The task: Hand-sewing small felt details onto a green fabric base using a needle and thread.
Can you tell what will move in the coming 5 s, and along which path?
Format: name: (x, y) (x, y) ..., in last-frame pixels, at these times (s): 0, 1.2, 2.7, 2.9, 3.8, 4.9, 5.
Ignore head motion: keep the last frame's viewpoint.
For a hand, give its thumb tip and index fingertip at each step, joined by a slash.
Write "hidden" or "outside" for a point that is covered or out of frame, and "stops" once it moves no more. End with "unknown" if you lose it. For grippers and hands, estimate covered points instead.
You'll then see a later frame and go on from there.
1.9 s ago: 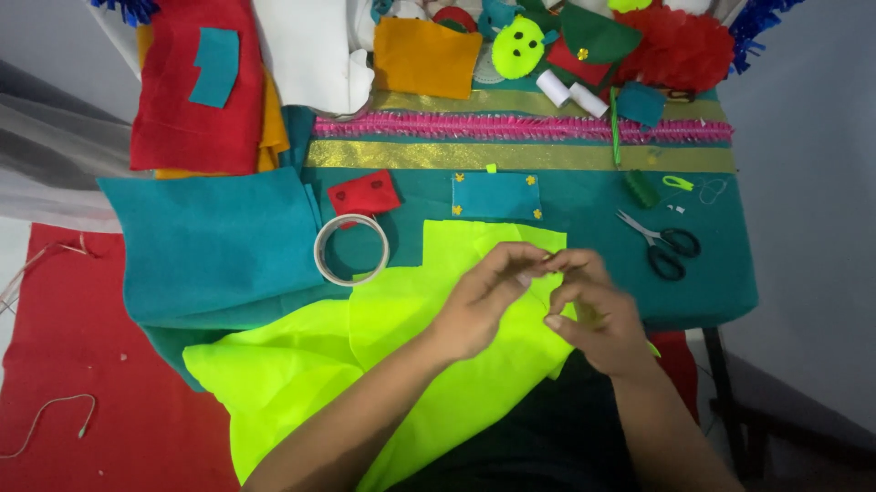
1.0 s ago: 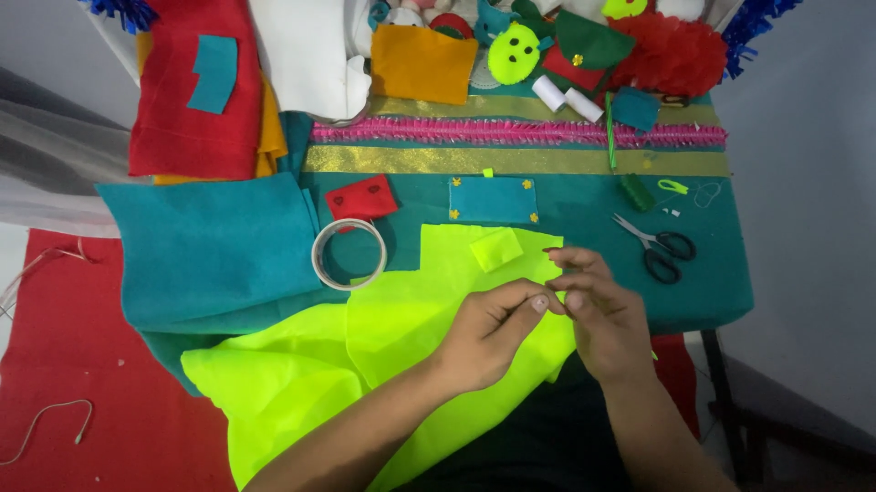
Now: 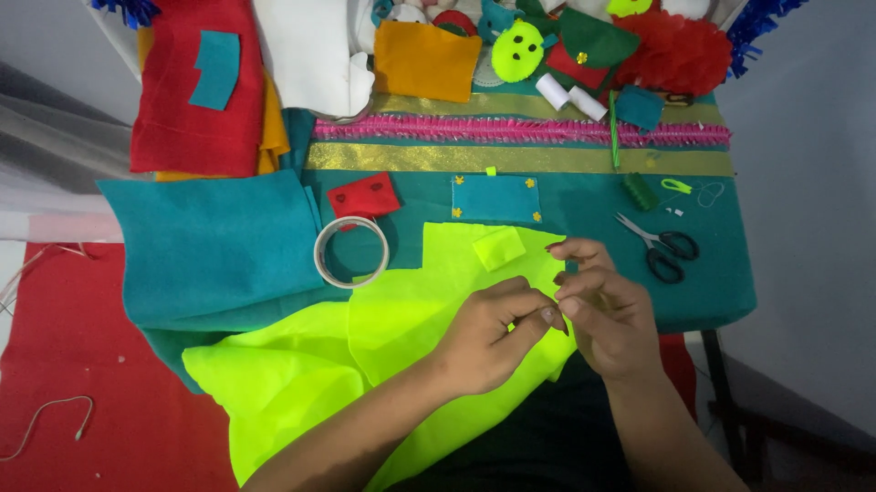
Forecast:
sewing needle with green thread: (558, 305) (554, 317) (561, 309) (563, 303) (528, 298) (495, 292) (503, 299)
left hand: (548, 301)/(560, 322) (551, 323)/(551, 325) (552, 305)/(539, 291) (538, 296)/(559, 302) (523, 280)/(542, 288) (485, 258)/(502, 270) (486, 258)/(503, 263)
right hand: (566, 296)/(560, 297) (562, 318)/(561, 313) (570, 306)/(551, 308) (563, 303)/(539, 293) (535, 310)/(513, 307) (506, 327)/(496, 326) (522, 319)/(514, 314)

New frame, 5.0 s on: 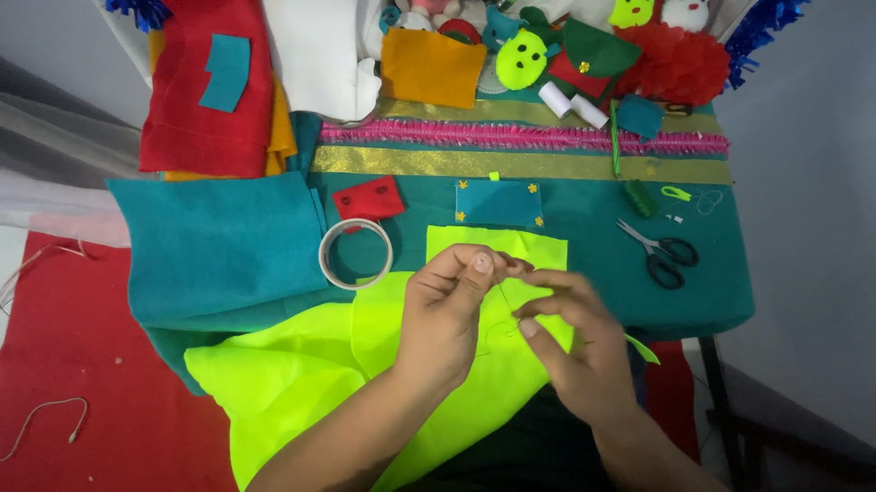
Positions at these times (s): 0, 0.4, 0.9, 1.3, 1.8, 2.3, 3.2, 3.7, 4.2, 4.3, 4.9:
sewing needle with green thread: (506, 301) (528, 283) (519, 286) (531, 279) (545, 289) (541, 311) (560, 312) (569, 308) (564, 310) (556, 304) (562, 315)
left hand: (490, 260)/(506, 265) (485, 256)/(527, 249) (477, 269)/(528, 247) (507, 270)/(531, 295) (537, 288)/(541, 282) (535, 316)/(544, 318) (550, 305)/(553, 308) (537, 297)/(562, 311) (556, 309)/(560, 299) (549, 298)/(555, 291) (522, 288)/(528, 296)
right hand: (524, 322)/(517, 317) (567, 301)/(554, 293) (529, 284)/(525, 284) (550, 275)/(548, 271) (549, 294)/(550, 296) (548, 310)/(547, 306) (573, 309)/(561, 304) (571, 306)/(547, 294) (565, 308)/(545, 298) (559, 305)/(535, 299) (576, 322)/(556, 330)

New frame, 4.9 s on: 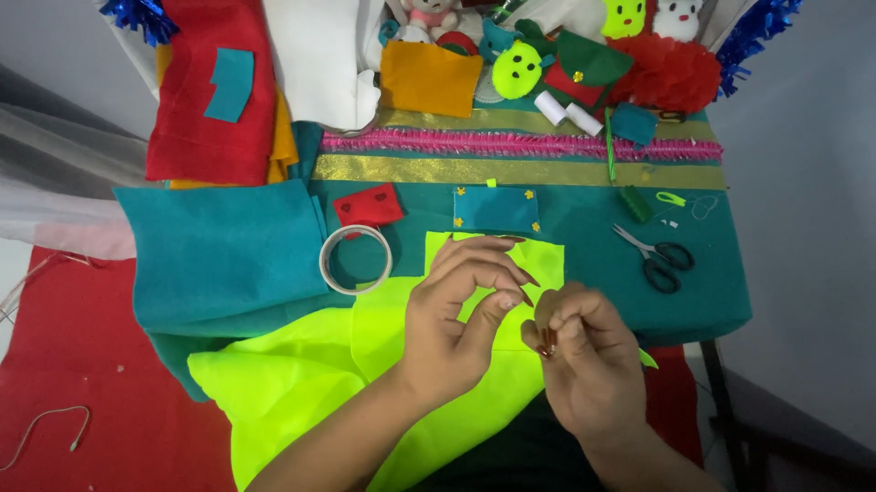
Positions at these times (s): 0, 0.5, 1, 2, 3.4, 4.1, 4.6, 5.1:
sewing needle with green thread: (554, 314) (568, 317) (598, 296) (563, 309) (545, 294) (541, 319) (546, 320) (549, 319)
left hand: (515, 287)/(521, 296) (511, 280)/(518, 297) (532, 302)/(520, 338) (542, 303)/(549, 308) (537, 294)/(540, 287) (538, 325)/(541, 329) (541, 323)/(543, 335) (541, 315)/(530, 305)
right hand: (569, 321)/(550, 330) (581, 324)/(565, 334) (611, 299)/(595, 303) (573, 322)/(569, 302) (553, 299)/(552, 294) (549, 319)/(550, 310) (560, 326)/(562, 319) (558, 314)/(532, 310)

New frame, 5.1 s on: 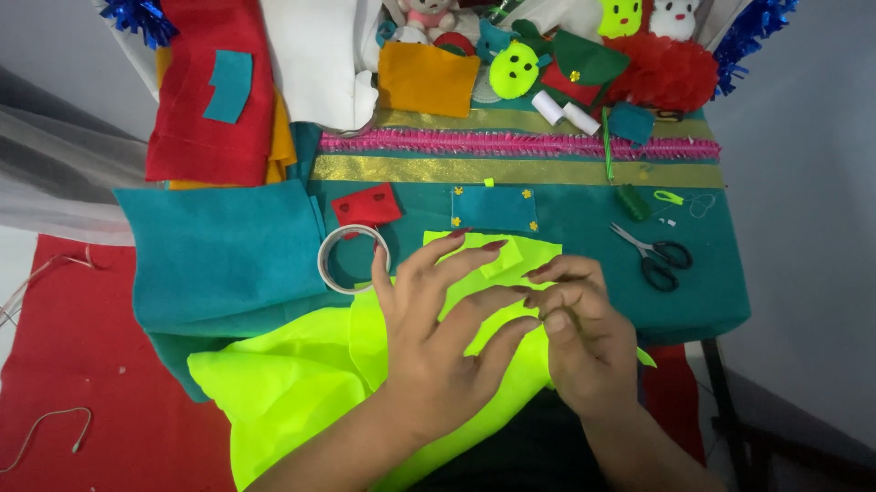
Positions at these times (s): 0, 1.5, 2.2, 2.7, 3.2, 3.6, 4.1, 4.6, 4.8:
sewing needle with green thread: (543, 317) (548, 330) (523, 318) (523, 314) (514, 313) (507, 312) (500, 314) (501, 314) (506, 311)
left hand: (535, 312)/(523, 303) (536, 331)/(546, 324) (506, 299)/(517, 301) (500, 296)/(512, 301) (499, 294)/(512, 303) (492, 288)/(508, 304) (481, 285)/(489, 305) (481, 281)/(491, 297) (491, 282)/(504, 282)
right hand: (552, 311)/(527, 308) (550, 324)/(527, 330) (537, 328)/(513, 329) (535, 324)/(522, 339) (524, 327)/(509, 335) (518, 327)/(506, 338) (511, 333)/(498, 339) (516, 333)/(504, 343) (524, 328)/(508, 342)

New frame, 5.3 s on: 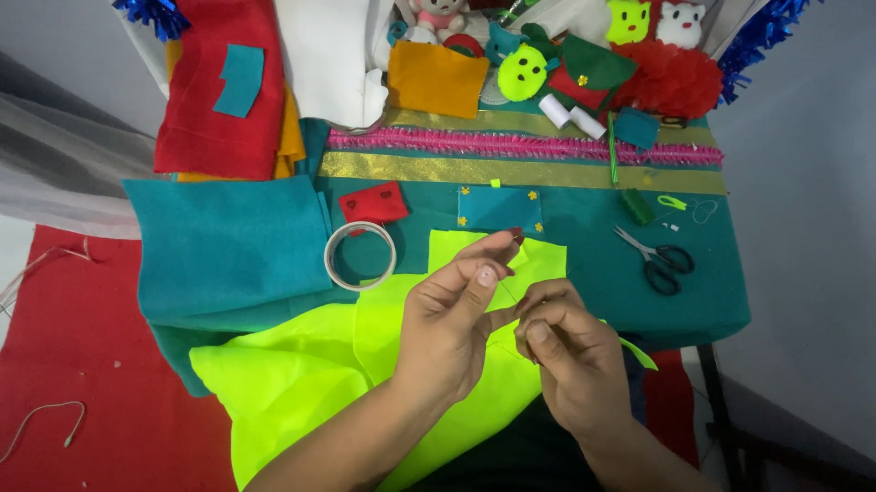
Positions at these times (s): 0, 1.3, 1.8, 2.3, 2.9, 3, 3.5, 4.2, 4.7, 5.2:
small folded neon yellow felt piece: (517, 258) (517, 258) (517, 258) (517, 258) (530, 261) (560, 269) (576, 307) (577, 303) (574, 306) (575, 311)
sewing needle with green thread: (517, 303) (489, 331) (587, 350) (812, 339) (587, 327) (580, 327) (565, 367) (550, 374) stops
left hand: (494, 273)/(508, 265) (459, 261)/(464, 263) (341, 208)/(345, 198) (494, 258)/(490, 244) (511, 270)/(519, 257) (524, 287)/(531, 268) (551, 355)/(552, 342) (546, 347)/(562, 338) stops
right hand: (532, 327)/(518, 339) (507, 362)/(494, 369) (608, 361)/(596, 370) (791, 329)/(760, 335) (602, 321)/(591, 310) (592, 323)/(582, 317) (580, 367)/(557, 365) (568, 376)/(553, 377) (566, 380)/(548, 379) (567, 387)/(543, 375)

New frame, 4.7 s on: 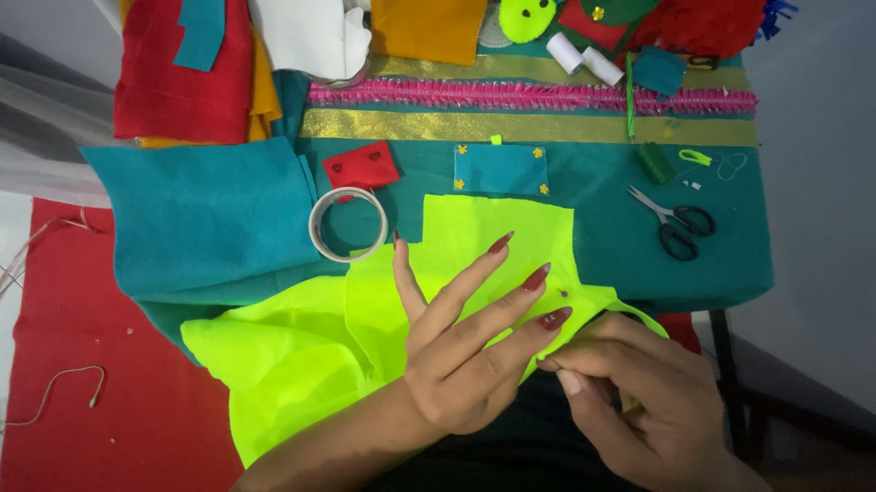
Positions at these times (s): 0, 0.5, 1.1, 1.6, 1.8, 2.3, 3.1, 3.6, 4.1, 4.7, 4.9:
small folded neon yellow felt piece: (547, 344) (547, 347) (547, 350) (554, 351) (570, 344) (565, 350) (566, 362) (568, 364) (564, 359) stops
sewing needle with green thread: (541, 362) (539, 366) (539, 374) (559, 322) (675, 279) (787, 202) (717, 185) (737, 180) (612, 358) (585, 360) (583, 357)
left hand: (546, 336)/(563, 325) (547, 335)/(558, 331) (546, 345)/(562, 335) (546, 321)/(557, 335) (540, 317)/(573, 333) (541, 321)/(562, 339) (543, 342)/(562, 350) (547, 352)/(564, 352) (544, 341)/(561, 346) (542, 347)/(555, 350) (548, 351)/(555, 348)
right hand: (563, 368)/(543, 366) (563, 377)/(538, 361) (556, 374)/(550, 367) (564, 316)/(559, 317) (660, 287)/(634, 296) (782, 206)/(807, 196) (721, 185)/(727, 183) (740, 180)/(748, 176) (671, 413)/(633, 360) (648, 422)/(634, 390) (620, 401)/(627, 383)

